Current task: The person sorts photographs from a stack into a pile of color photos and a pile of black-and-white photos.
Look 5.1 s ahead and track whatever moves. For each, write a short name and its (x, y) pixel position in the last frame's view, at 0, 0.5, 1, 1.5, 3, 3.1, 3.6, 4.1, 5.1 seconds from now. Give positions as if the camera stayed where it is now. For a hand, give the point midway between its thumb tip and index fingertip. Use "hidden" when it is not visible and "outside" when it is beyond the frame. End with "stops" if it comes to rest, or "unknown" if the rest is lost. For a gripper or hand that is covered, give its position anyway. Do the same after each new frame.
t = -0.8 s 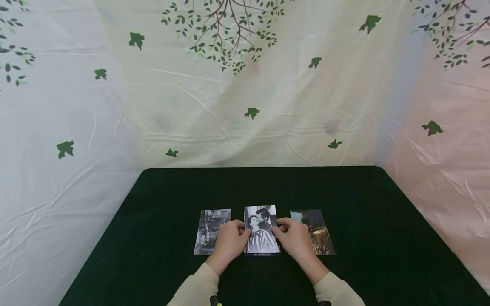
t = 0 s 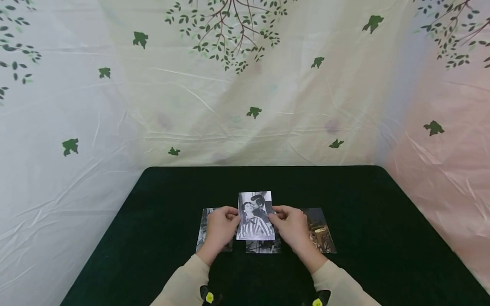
black-and-white photo of a couple with striped clothing: (255, 215) (246, 218) (225, 226) (217, 228) stops
black-and-white photo of a busy group scene: (263, 243) (263, 243) (263, 243) (263, 243) (263, 243) (263, 243) (263, 243) (263, 243) (262, 230)
left hand: (240, 214) (231, 217) (211, 224) (204, 227) (204, 230) (204, 230) (204, 230) (211, 221) (249, 230)
right hand: (271, 212) (261, 214) (240, 223) (231, 224) (230, 227) (230, 227) (231, 228) (239, 218) (278, 228)

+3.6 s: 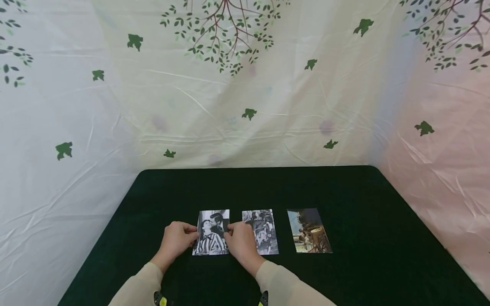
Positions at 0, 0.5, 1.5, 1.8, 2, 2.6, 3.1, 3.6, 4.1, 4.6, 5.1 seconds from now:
black-and-white photo of a busy group scene: (260, 231) (260, 231) (256, 229) (256, 229) (256, 229) (256, 230) (257, 231) (258, 228) (247, 229) (221, 232) (209, 230)
left hand: (199, 232) (207, 223) (245, 231) (246, 231) (247, 231) (247, 230) (247, 229) (243, 225) (234, 224) (209, 229) (197, 228)
right hand: (227, 229) (235, 219) (274, 229) (274, 229) (273, 230) (272, 230) (272, 230) (274, 225) (264, 225) (238, 227) (226, 227)

